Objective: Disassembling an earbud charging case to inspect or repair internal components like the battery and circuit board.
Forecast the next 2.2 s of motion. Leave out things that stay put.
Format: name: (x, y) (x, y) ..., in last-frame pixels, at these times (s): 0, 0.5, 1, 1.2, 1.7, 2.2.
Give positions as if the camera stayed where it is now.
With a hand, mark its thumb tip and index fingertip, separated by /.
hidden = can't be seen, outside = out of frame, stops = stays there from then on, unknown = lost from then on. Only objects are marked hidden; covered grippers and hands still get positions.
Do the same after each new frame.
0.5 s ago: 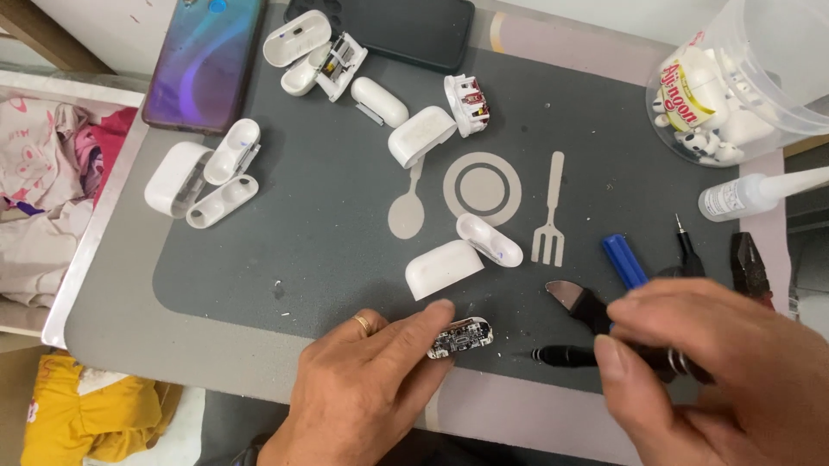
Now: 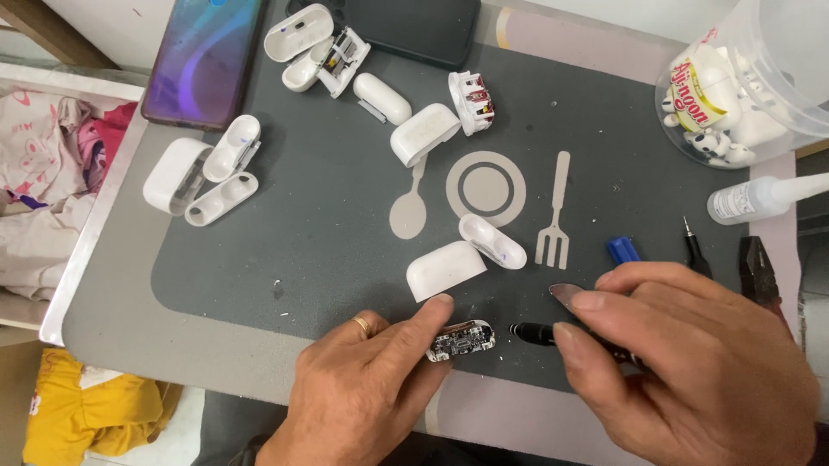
right hand: (572, 332)/(572, 304) (555, 331)/(563, 296) (561, 336)/(565, 301) (544, 334)/(556, 298) (539, 336)/(550, 317) (546, 327)/(470, 318)

